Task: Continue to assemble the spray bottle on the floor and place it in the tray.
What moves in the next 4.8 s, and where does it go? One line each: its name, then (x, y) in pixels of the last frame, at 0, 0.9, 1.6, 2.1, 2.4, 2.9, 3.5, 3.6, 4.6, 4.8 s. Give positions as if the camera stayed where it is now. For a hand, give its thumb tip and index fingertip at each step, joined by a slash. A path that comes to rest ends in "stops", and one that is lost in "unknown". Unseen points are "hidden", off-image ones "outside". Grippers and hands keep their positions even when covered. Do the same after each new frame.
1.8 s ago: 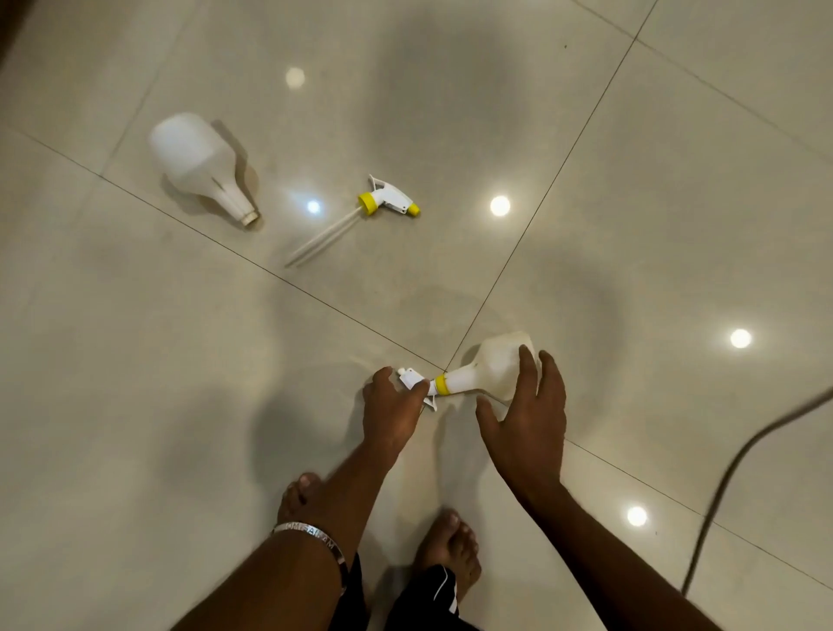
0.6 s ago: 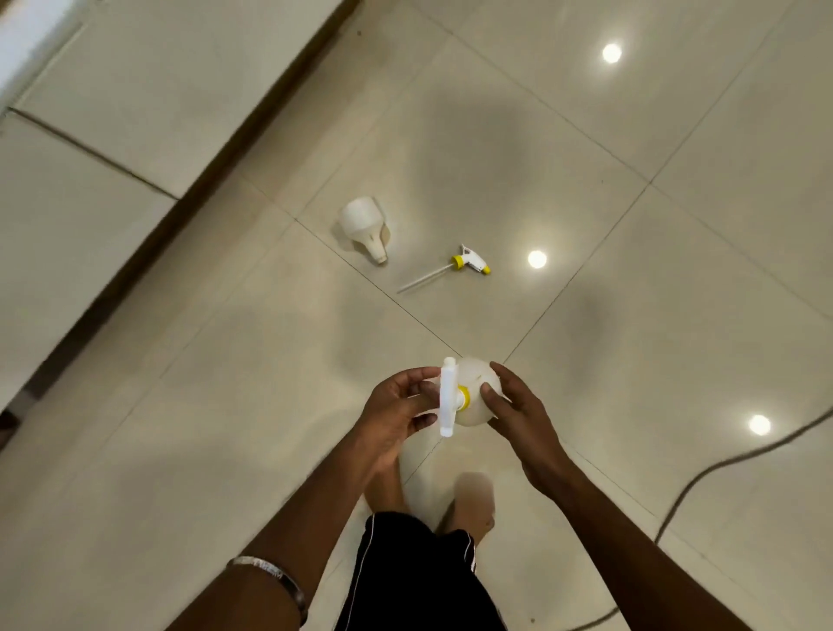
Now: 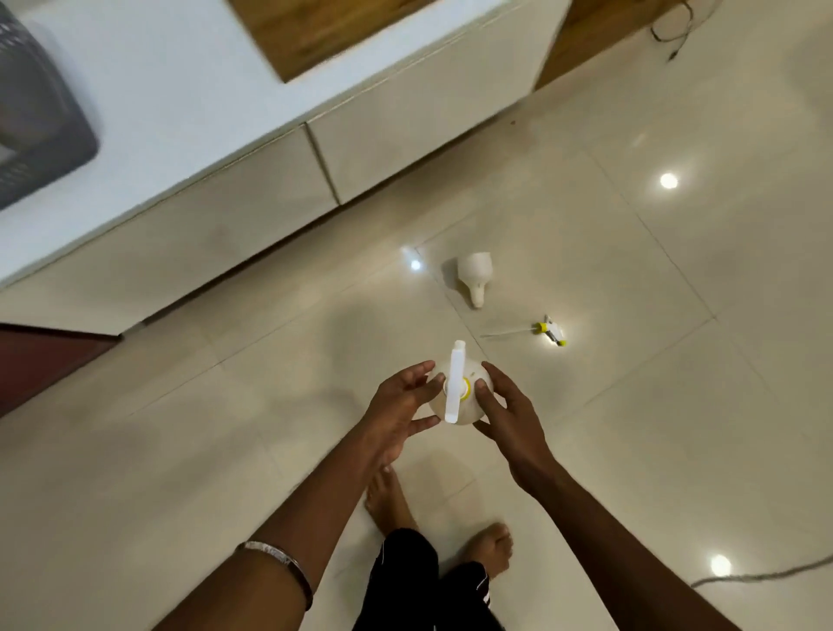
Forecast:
spray bottle with white nozzle and yellow collar: (461, 389) outside outside outside (9, 110) outside stops
left hand: (446, 380)/(440, 363) outside outside outside outside outside outside outside (183, 326)/(190, 320) (266, 367)/(261, 356)
right hand: (479, 379)/(481, 359) outside outside outside outside outside outside outside (270, 333)/(313, 306) (337, 374)/(368, 348)

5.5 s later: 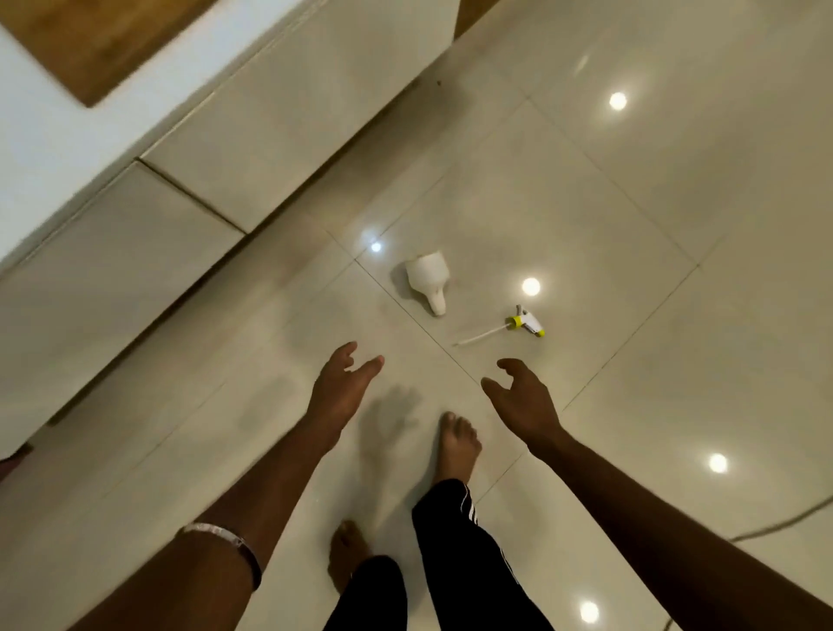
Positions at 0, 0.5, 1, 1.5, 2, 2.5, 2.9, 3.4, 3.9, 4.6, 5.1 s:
translucent white bottle body: (429, 280) (429, 280) (432, 279) (431, 283) (417, 299) (422, 284) (431, 293) (431, 306) (441, 306) (466, 301) (474, 304)
white and yellow spray head with tube: (519, 321) (519, 321) (523, 317) (527, 314) (580, 274) (578, 213) (510, 236) (504, 231) (516, 231) (536, 237) (546, 230)
left hand: (380, 355)/(358, 341) (434, 284)/(401, 269) (451, 261)/(414, 242) (445, 262)/(414, 249) (406, 282)/(400, 284) (400, 260)/(405, 266) (407, 272)/(415, 278) (403, 280)/(421, 299) (437, 297)/(410, 295) (495, 330)/(432, 272) (456, 293)/(459, 307)
right hand: (485, 379)/(499, 362) (496, 319)/(512, 331) (510, 307)/(507, 318) (519, 303)/(513, 317) (570, 273)/(561, 277) (568, 212)/(556, 222) (504, 239)/(496, 238) (496, 238)/(484, 236) (504, 238)/(496, 241) (527, 238)/(513, 247) (538, 235)/(521, 239)

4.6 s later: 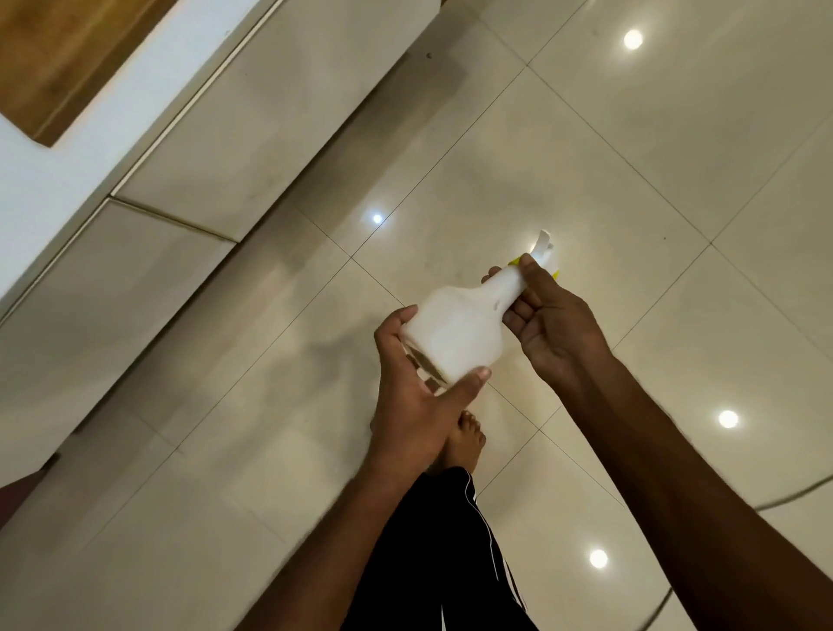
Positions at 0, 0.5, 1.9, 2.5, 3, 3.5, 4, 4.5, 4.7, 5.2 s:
translucent white bottle body: (458, 330) (465, 333) (476, 338) (489, 357) (433, 349) (301, 429) (40, 538) outside outside outside
white and yellow spray head with tube: (531, 256) (542, 251) (555, 250) (541, 242) (442, 232) (192, 358) outside hidden hidden hidden
left hand: (486, 370)/(420, 309) (443, 339)/(450, 338) (502, 377)/(448, 336) (494, 373)/(486, 341) (430, 389)/(415, 346) (187, 519)/(224, 445) outside outside unknown
right hand: (521, 261)/(507, 267) (531, 259)/(515, 260) (541, 263)/(527, 261) (528, 256)/(512, 254) (496, 272)/(451, 298) (271, 446)/(268, 438) outside outside unknown

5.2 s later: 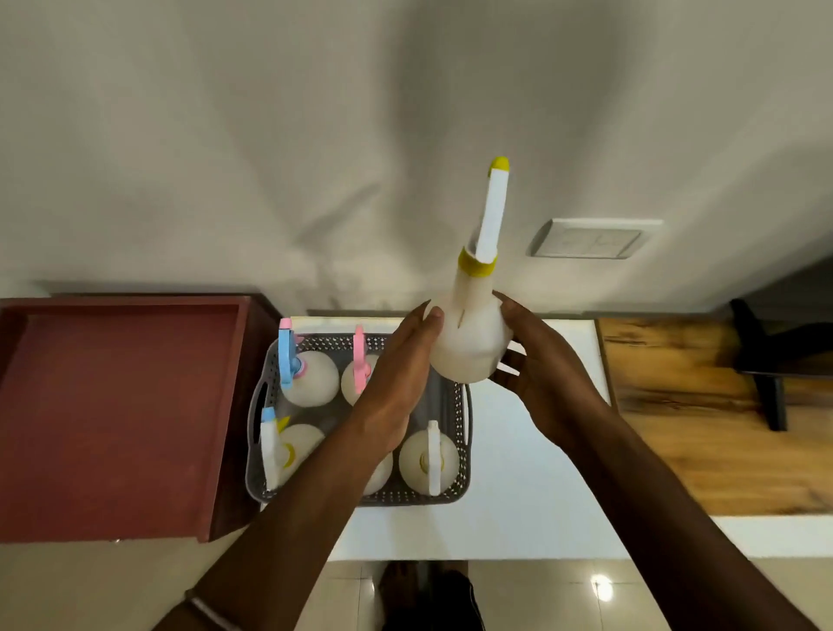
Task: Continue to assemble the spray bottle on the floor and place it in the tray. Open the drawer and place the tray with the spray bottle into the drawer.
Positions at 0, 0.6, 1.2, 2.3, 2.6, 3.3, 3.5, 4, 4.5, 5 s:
translucent white bottle body: (466, 333) (435, 377) (431, 390) (431, 392) (420, 396) stops
white and yellow spray head with tube: (485, 234) (456, 355) (434, 348) (437, 383) stops
left hand: (437, 310)/(452, 300) (417, 364)/(411, 344) (414, 381)/(411, 363) (408, 393)/(407, 368) (395, 397)/(389, 370) (363, 624)/(356, 567) outside outside outside (350, 588)/(378, 578)
right hand: (505, 303)/(484, 292) (463, 366)/(452, 349) (453, 384)/(435, 359) (456, 403)/(445, 383) (472, 420)/(458, 396) (504, 620)/(494, 572) outside outside outside (505, 572)/(485, 566)

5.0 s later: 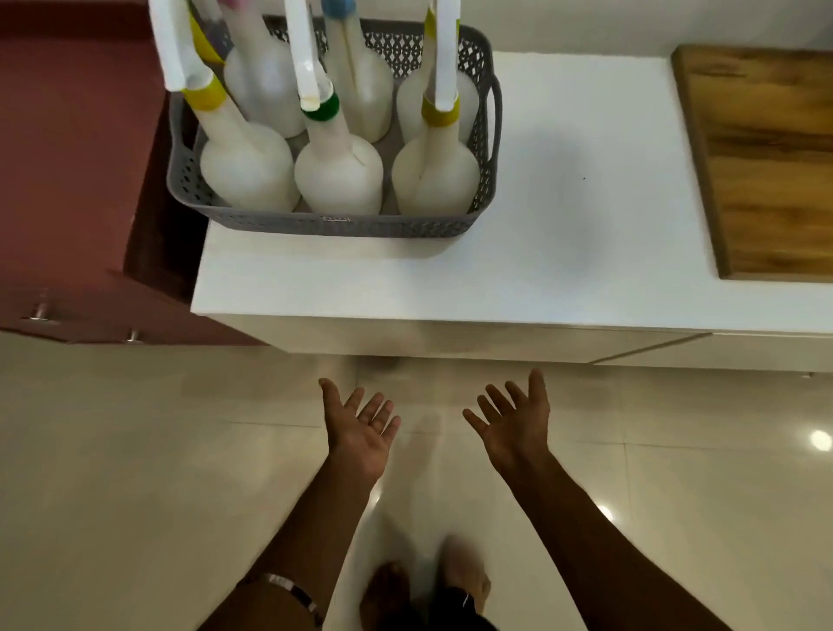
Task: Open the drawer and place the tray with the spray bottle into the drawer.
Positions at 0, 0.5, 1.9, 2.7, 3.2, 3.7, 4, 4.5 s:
white cabinet drawer: (442, 340) (440, 340) (454, 407) (449, 445) (448, 459) (446, 456) (459, 460) (459, 460)
left hand: (328, 377)/(367, 387) (334, 343)/(377, 345) unknown
right hand: (530, 371)/(502, 381) (539, 353)/(497, 353) (535, 509)/(511, 487) (531, 625)/(508, 612) outside outside outside/(573, 627) (506, 261)/(535, 251)

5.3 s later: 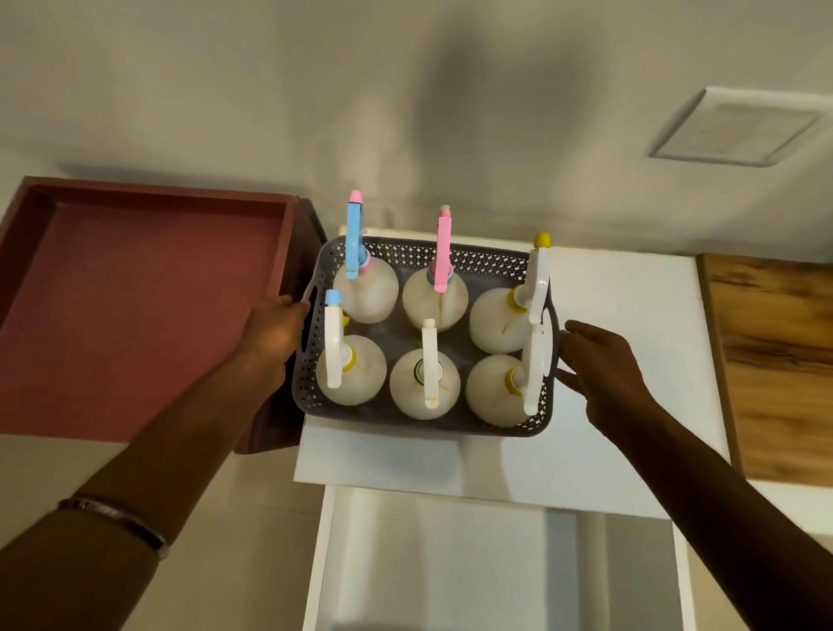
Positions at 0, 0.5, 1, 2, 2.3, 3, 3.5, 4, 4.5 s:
gray perforated plastic tray: (426, 336) (427, 335) (434, 362) (492, 585) outside (483, 607) (476, 570) (478, 570) (487, 610)
left hand: (307, 300)/(315, 308) (306, 328)/(316, 319) (305, 351)/(320, 347) (341, 589)/(356, 591) outside (385, 616)/(392, 609) (388, 574)/(390, 565) (390, 571)/(387, 561) outside
right hand: (559, 339)/(555, 347) (551, 351)/(537, 340) (558, 380)/(546, 379) (662, 609)/(660, 611) outside (595, 623)/(585, 612) (574, 588)/(567, 574) (575, 587)/(574, 572) outside

